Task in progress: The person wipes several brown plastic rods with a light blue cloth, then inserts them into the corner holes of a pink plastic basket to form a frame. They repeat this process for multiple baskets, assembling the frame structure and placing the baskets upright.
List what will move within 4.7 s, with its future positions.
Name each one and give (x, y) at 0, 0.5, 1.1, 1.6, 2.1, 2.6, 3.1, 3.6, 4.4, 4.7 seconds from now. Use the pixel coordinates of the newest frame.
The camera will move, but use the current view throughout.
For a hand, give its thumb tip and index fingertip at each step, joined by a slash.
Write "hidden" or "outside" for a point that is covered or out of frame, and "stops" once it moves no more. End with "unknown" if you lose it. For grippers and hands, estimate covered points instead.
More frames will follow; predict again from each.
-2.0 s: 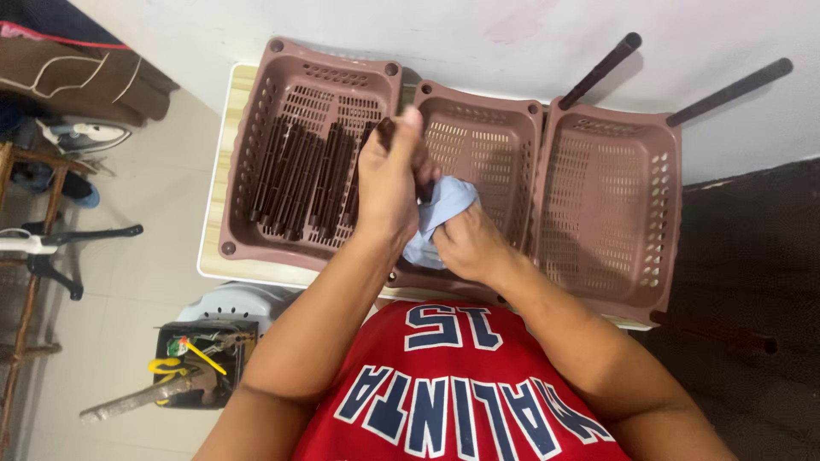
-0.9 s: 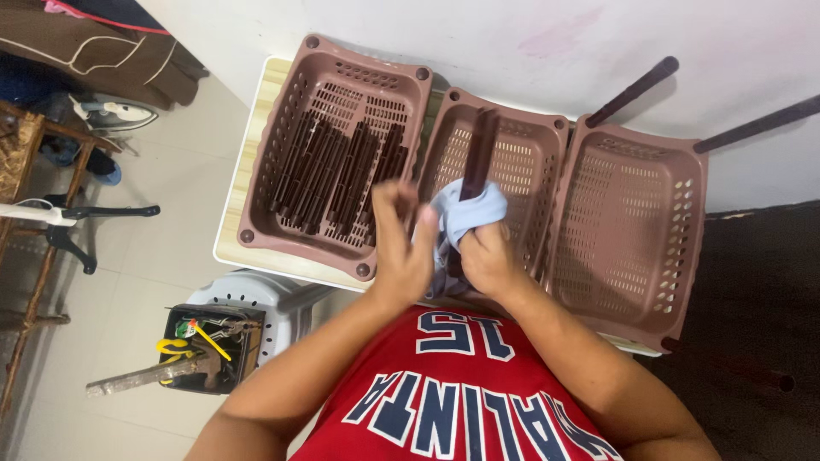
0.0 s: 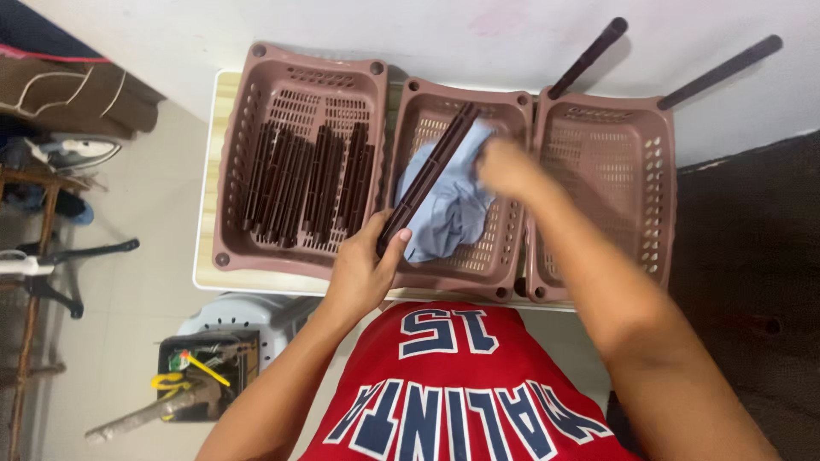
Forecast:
light blue cloth: (451, 202) (455, 177) stops
brown plastic rod: (428, 177) (531, 218) (635, 286) (601, 287) (583, 281) (601, 287) (601, 290) (588, 282) (585, 289) (586, 298)
left hand: (404, 234)/(394, 218) (513, 241)/(505, 212) (536, 263)/(554, 248) (536, 270)/(553, 261) (543, 270)/(562, 264) (617, 301)/(586, 297) (598, 313)/(585, 294) (521, 267)/(541, 257) (536, 271)/(555, 256) (467, 255)/(480, 233)
right hand: (481, 171)/(487, 176) (532, 220)/(535, 191) (574, 284)/(579, 270) (560, 278)/(573, 267) (541, 276)/(542, 278) (533, 278)/(547, 270) (531, 279)/(545, 269) (545, 286)/(553, 261) (544, 291)/(554, 289) (513, 314)/(520, 314)

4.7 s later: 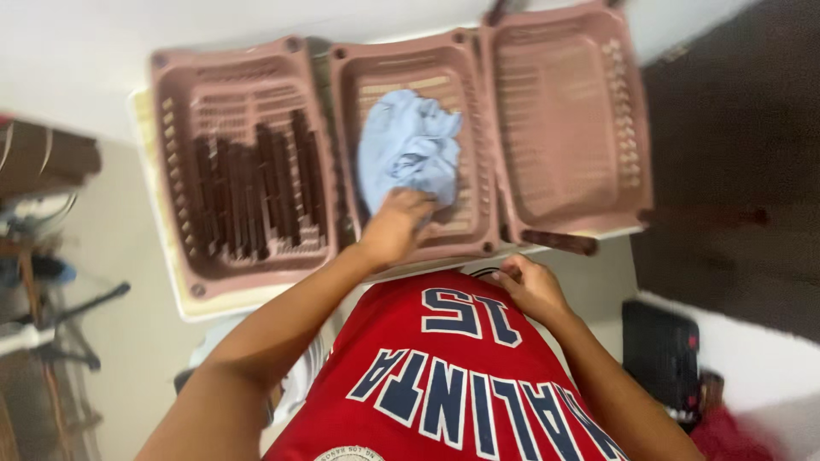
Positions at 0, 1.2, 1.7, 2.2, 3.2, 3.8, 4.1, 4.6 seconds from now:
light blue cloth: (407, 147) (418, 179) (426, 197) (367, 165) (204, 203) (191, 220) (192, 227) (195, 217)
empty pink plastic basket: (413, 147) (414, 169) (414, 159) (339, 148) (221, 164) (239, 164) (237, 165) (263, 156)
left hand: (430, 230)/(438, 205) (384, 272)/(351, 250) (375, 253)/(359, 238) (305, 278)/(290, 243) (155, 321)/(147, 276) (176, 328)/(161, 310) (172, 329)/(162, 305) (187, 323)/(187, 297)
right hand: (495, 274)/(504, 272) (437, 185)/(445, 167) (445, 202)/(448, 171) (403, 184)/(399, 149) (231, 260)/(202, 238) (205, 182)/(155, 159) (212, 190)/(161, 170) (209, 176)/(157, 163)

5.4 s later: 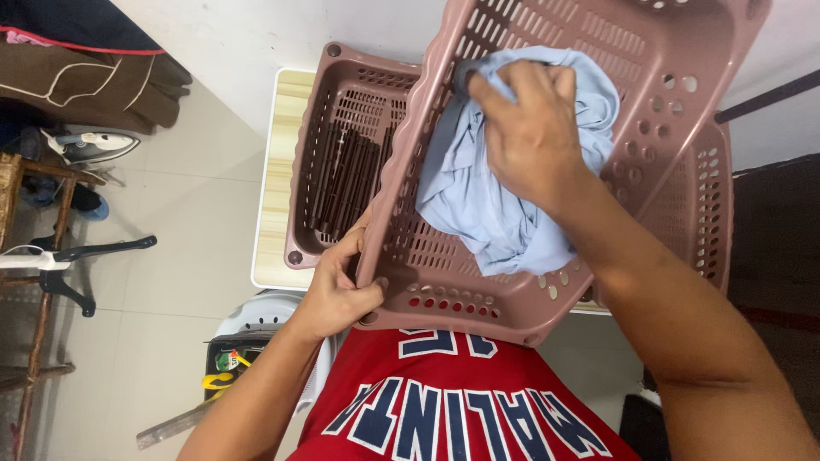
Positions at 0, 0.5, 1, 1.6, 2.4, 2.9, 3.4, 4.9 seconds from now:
light blue cloth: (506, 166) (497, 209) (485, 214) (574, 81) (543, 97) (461, 183) (562, 225) (552, 125)
empty pink plastic basket: (551, 147) (549, 144) (517, 116) (529, 143) (538, 144) (494, 131) (592, 133) (488, 149)
left hand: (379, 283)/(395, 242) (379, 282)/(391, 249) (375, 256)/(362, 245) (385, 258)/(371, 247) (399, 266)/(409, 236) (385, 262)/(375, 240) (447, 272)/(443, 265) (339, 189)/(371, 158)
right hand: (497, 117)/(472, 91) (461, 199)/(425, 195) (462, 240)/(437, 230) (538, 98)/(607, 46) (509, 74)/(558, 20) (471, 211)/(456, 187) (602, 156)/(621, 92) (485, 223)/(486, 190)

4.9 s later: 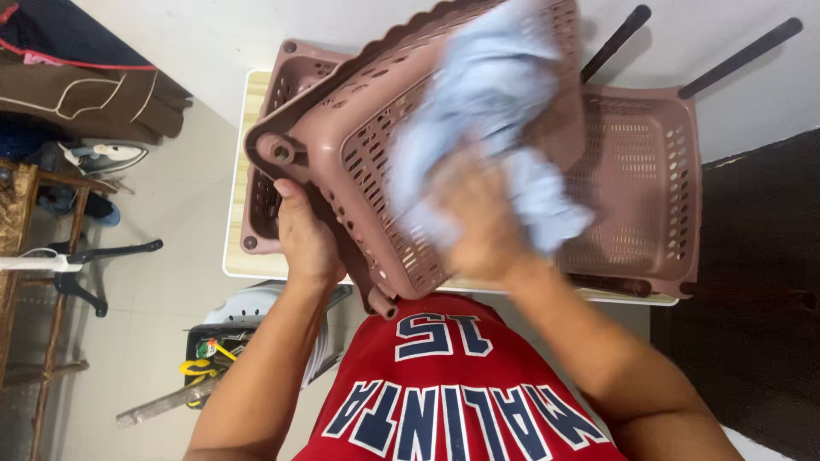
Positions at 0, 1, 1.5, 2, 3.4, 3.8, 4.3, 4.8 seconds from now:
light blue cloth: (487, 122) (505, 194) stops
empty pink plastic basket: (429, 147) (450, 114) (586, 159) (651, 158) (766, 191) (723, 197) (739, 187) (740, 184)
left hand: (276, 187)/(318, 158) (355, 214)/(366, 211) (581, 315)/(573, 286) (530, 150)/(511, 120) (690, 232)/(650, 183) (609, 94)/(604, 87) (643, 43)/(661, 17) (656, 46)/(675, 22)
right hand: (424, 219)/(419, 186) (551, 148)/(544, 139) (647, 272)/(676, 203) (737, 276)/(768, 204) outside outside outside outside

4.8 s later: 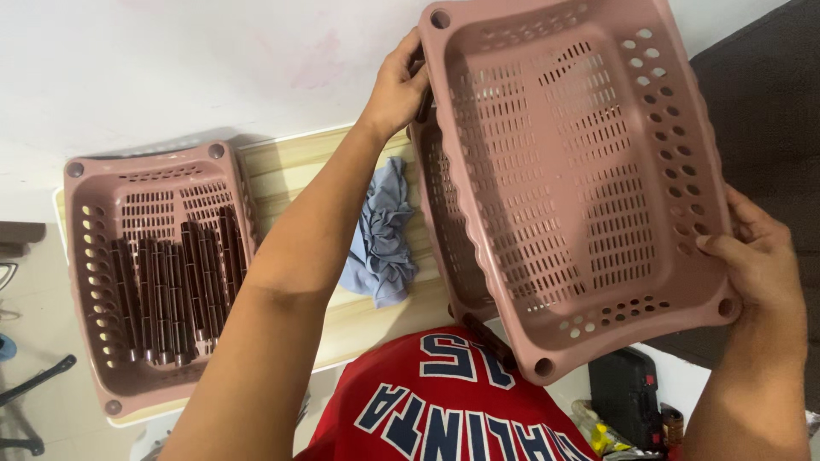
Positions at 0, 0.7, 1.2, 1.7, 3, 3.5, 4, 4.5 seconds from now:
empty pink plastic basket: (573, 177) (572, 183) (573, 185) (549, 178) (565, 222) (588, 222) (609, 231) (614, 220)
left hand: (437, 59)/(444, 28) (426, 68)/(433, 41) (413, 65)/(425, 32) (532, 12)/outside (491, 348)/(491, 324) (513, 357)/(512, 349) (519, 368)/(514, 343) (517, 359)/(513, 341)
right hand: (698, 244)/(712, 186) (698, 244)/(711, 185) (695, 241)/(702, 184) (673, 240)/(666, 191) (713, 301)/(670, 260) (719, 296)/(683, 261) (547, 405)/(553, 344) (527, 374)/(541, 338)

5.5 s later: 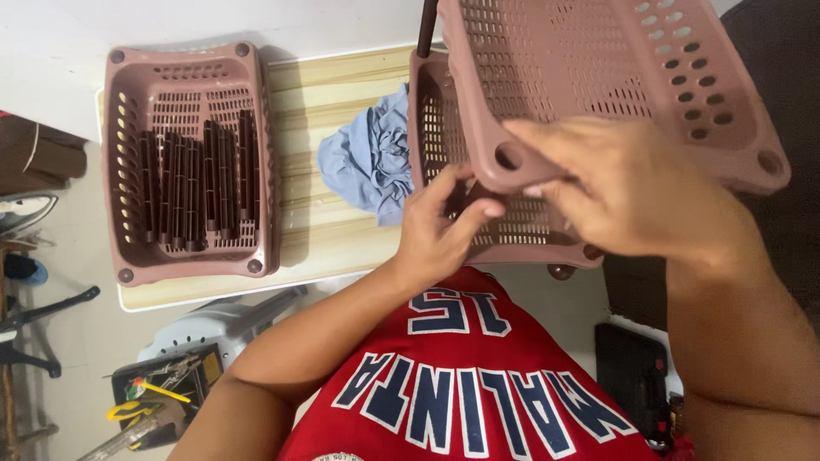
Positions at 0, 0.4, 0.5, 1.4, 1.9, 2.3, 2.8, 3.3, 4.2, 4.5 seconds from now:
empty pink plastic basket: (602, 64) (592, 56) (578, 64) (541, 83) (566, 37) (562, 3) (496, 29) (481, 39) (462, 84) (489, 62)
pink basket with upright rods: (500, 199) (514, 203) (507, 205) (418, 128) (468, 114) (499, 105) (537, 95) (540, 95) hidden hidden
left hand: (499, 206)/(484, 170) (499, 193)/(487, 167) (490, 196)/(482, 168) (458, 205)/(453, 196) (379, 93)/(376, 46) outside outside outside outside outside
right hand: (545, 184)/(517, 127) (541, 168)/(515, 111) (526, 170)/(501, 127) (467, 205)/(459, 189) (590, 91)/(593, 68) outside outside outside outside outside

